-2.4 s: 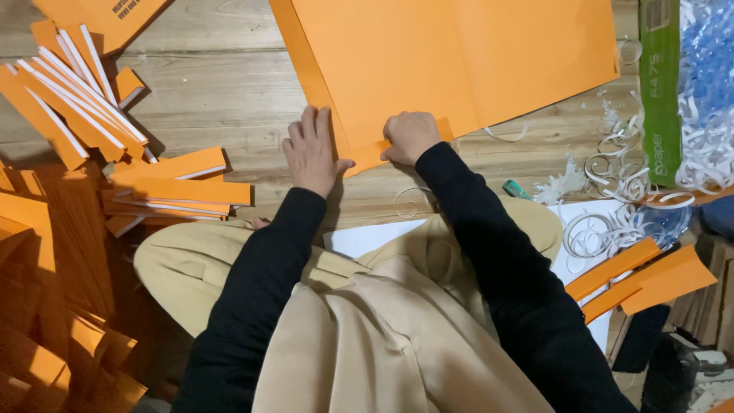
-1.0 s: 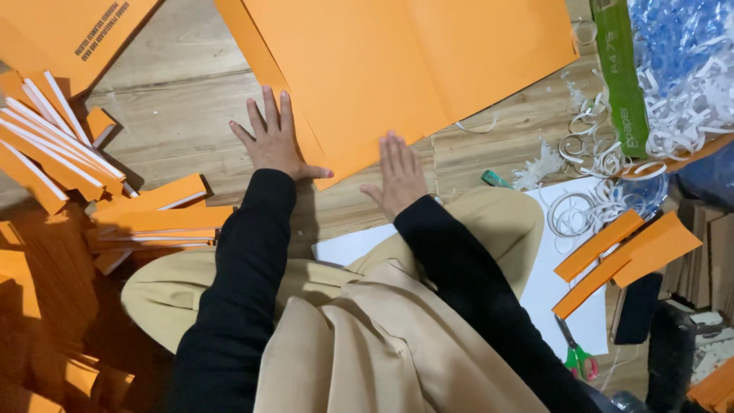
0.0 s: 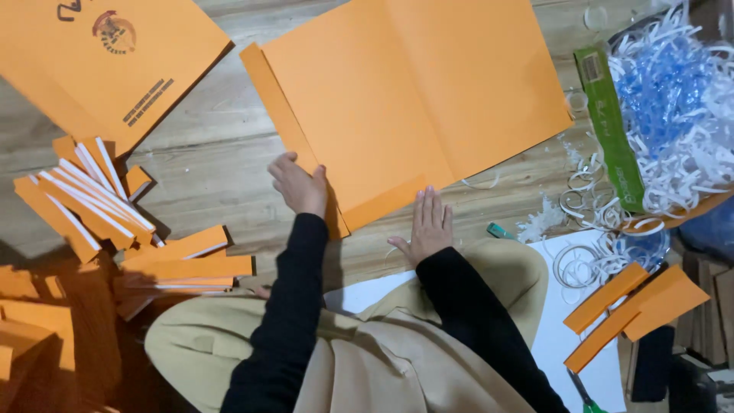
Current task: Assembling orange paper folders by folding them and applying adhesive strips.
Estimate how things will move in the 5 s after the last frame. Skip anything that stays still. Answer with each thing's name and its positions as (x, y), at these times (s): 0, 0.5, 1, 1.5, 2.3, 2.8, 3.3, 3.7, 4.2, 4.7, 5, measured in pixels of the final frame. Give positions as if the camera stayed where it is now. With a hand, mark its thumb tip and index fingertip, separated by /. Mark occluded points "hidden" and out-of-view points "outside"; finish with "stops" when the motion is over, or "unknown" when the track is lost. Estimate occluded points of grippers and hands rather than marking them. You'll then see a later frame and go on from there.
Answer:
orange paper folder: (407, 103) (442, 99) (332, 105) (267, 108) (290, 122) stops
orange adhesive paper strip: (178, 249) (178, 249) (201, 246) (200, 242) (377, 199) (369, 201) (368, 200) (369, 204) (370, 204) (358, 188) (364, 211)
left hand: (316, 164)/(284, 152) (331, 134)/(354, 112) (205, 250)/(177, 222) (199, 261)/(193, 258) (344, 222)/(341, 221) (335, 219)/(337, 219) (336, 217)/(340, 214) (340, 219)/(343, 217) (339, 220)/(343, 217) (309, 220)/(309, 208) (329, 212)/(330, 198)
right hand: (387, 237)/(422, 192) (447, 93)/(533, 61) unknown

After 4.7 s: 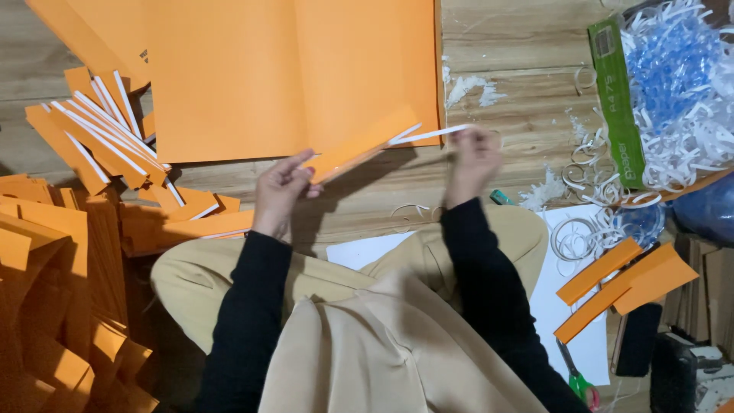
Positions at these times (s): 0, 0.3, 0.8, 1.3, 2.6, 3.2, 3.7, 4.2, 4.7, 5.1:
orange paper folder: (296, 75) (296, 75) (296, 75) (296, 58) (310, 56) (302, 59) (299, 69) (297, 55) stops
orange adhesive paper strip: (360, 145) (367, 164) (387, 128) (416, 128) (414, 122) (388, 132) (385, 134) stops
left hand: (310, 170)/(311, 160) (331, 162)/(332, 148) (382, 137)/(379, 139) (412, 136)/(409, 140) (413, 136)/(406, 134) (354, 146)/(343, 144) (352, 150)/(343, 135) (365, 162)/(370, 141) (342, 177)/(332, 152) (291, 158)/(259, 156)
right hand: (461, 139)/(463, 138) (385, 176)/(403, 150) (437, 131)/(434, 128) (432, 131)/(439, 109) (424, 135)/(442, 103) (420, 141)/(440, 105) (419, 142)/(438, 105) (380, 172)/(394, 139) (448, 131)/(446, 107) (426, 137)/(418, 115)

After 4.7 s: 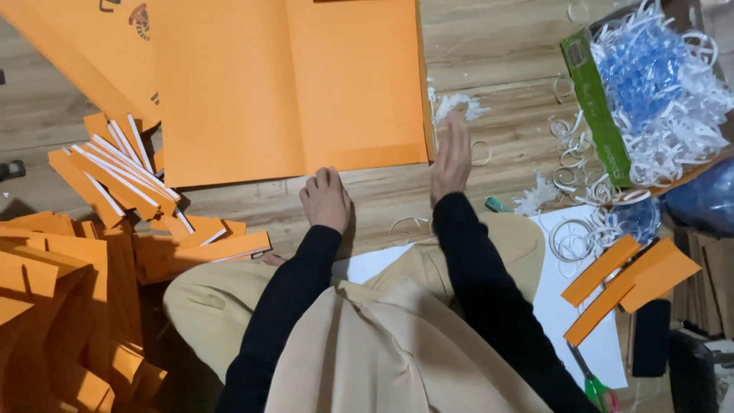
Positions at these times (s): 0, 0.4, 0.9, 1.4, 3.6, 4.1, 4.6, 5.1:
orange paper folder: (292, 83) (293, 90) (345, 72) (365, 58) hidden outside hidden hidden
orange paper folder: (97, 52) (97, 52) (97, 52) (97, 52) (97, 52) (97, 52) (143, 34) (164, 33)
left hand: (343, 195)/(332, 171) (294, 180)/(264, 180) (326, 138)/(301, 124) (433, 64)/(424, 28) (173, 343)/(201, 317) (219, 251)/(225, 239) (268, 204)/(271, 203) (251, 202)/(253, 200)
right hand: (439, 144)/(436, 121) (420, 151)/(410, 131) (411, 133)/(405, 87) (424, 108)/(422, 86) unknown

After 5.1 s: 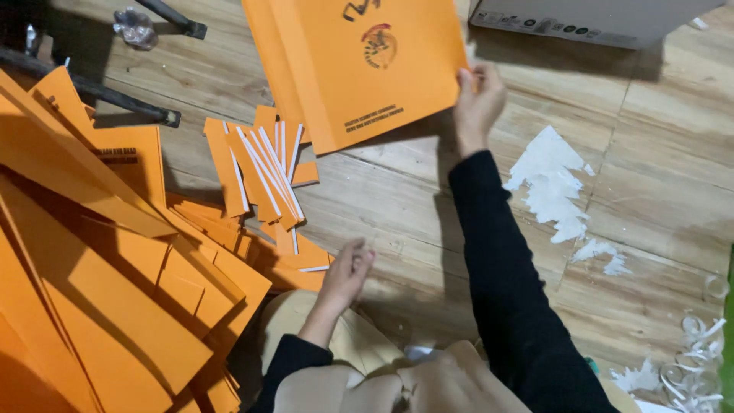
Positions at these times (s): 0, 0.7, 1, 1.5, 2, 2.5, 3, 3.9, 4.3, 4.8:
orange paper folder: (361, 57) (467, 187) (548, 183) (519, 187) stops
orange adhesive paper strip: hidden hidden hidden (398, 184) (472, 280) (475, 332) (465, 333) (476, 335) (452, 311) (421, 206)
left hand: (370, 255)/(364, 245) (433, 248)/(424, 251) (349, 187)/(334, 173) (407, 207)/(401, 206) (433, 292)/(430, 297) (438, 333)/(437, 330) (449, 337)/(448, 332) (460, 341)/(458, 339) (406, 309)/(404, 314) (372, 219)/(373, 219)
right hand: (459, 77)/(467, 74) (511, 279)/(510, 273) (724, 283)/outside (469, 253)/(475, 233) (533, 288)/(525, 285) (457, 372)/(457, 366) (469, 375)/(469, 371) (482, 370)/(481, 370) outside (513, 301)/(527, 278)

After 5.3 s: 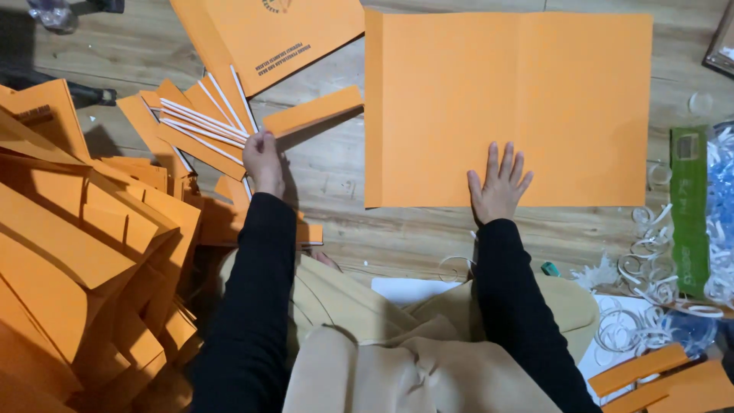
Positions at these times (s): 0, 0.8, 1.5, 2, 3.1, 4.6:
orange adhesive paper strip: (312, 112) (314, 90) stops
orange adhesive paper strip: hidden (207, 107) (198, 71) (430, 226) (408, 248) (408, 231)
left hand: (271, 130)/(270, 129) (232, 126)/(234, 127) (230, 96)/(226, 101) (402, 250)/(398, 242) (384, 254)/(378, 235) (378, 239)/(371, 219)
right hand: (469, 170)/(491, 144) (470, 176)/(492, 149) (471, 177)/(493, 150) (431, 211)/(426, 222) (391, 268)/(391, 263) (387, 256)/(389, 251)

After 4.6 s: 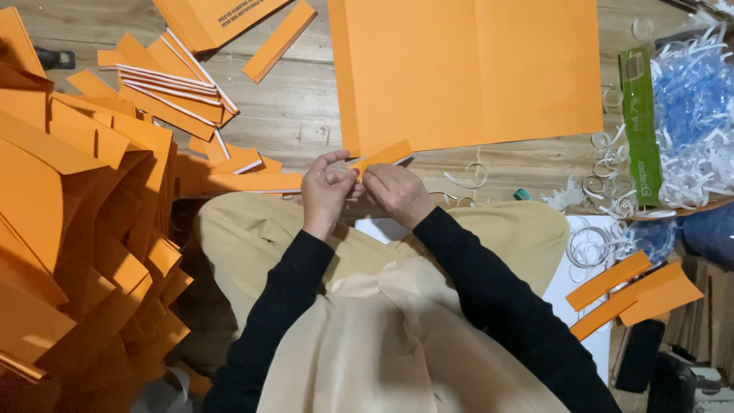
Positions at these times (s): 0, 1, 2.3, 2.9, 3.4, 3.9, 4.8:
orange paper folder: (470, 69) (470, 69) (468, 77) (477, 80) (478, 68) (438, 84) (473, 87)
orange adhesive paper strip: (382, 158) (428, 201) (465, 108) (467, 103) (468, 107) (447, 117) (398, 145)
left hand: (355, 171)/(347, 155) (381, 180)/(381, 154) (349, 85)/(357, 68) (383, 78)/(372, 41) outside (378, 167)/(365, 113) (370, 131)/(357, 123)
right hand: (364, 182)/(366, 178) (496, 170)/(488, 146) (466, 93)/(454, 102) (468, 91)/(454, 103) (468, 93)/(452, 106) (445, 108)/(443, 114) (406, 145)/(406, 142)

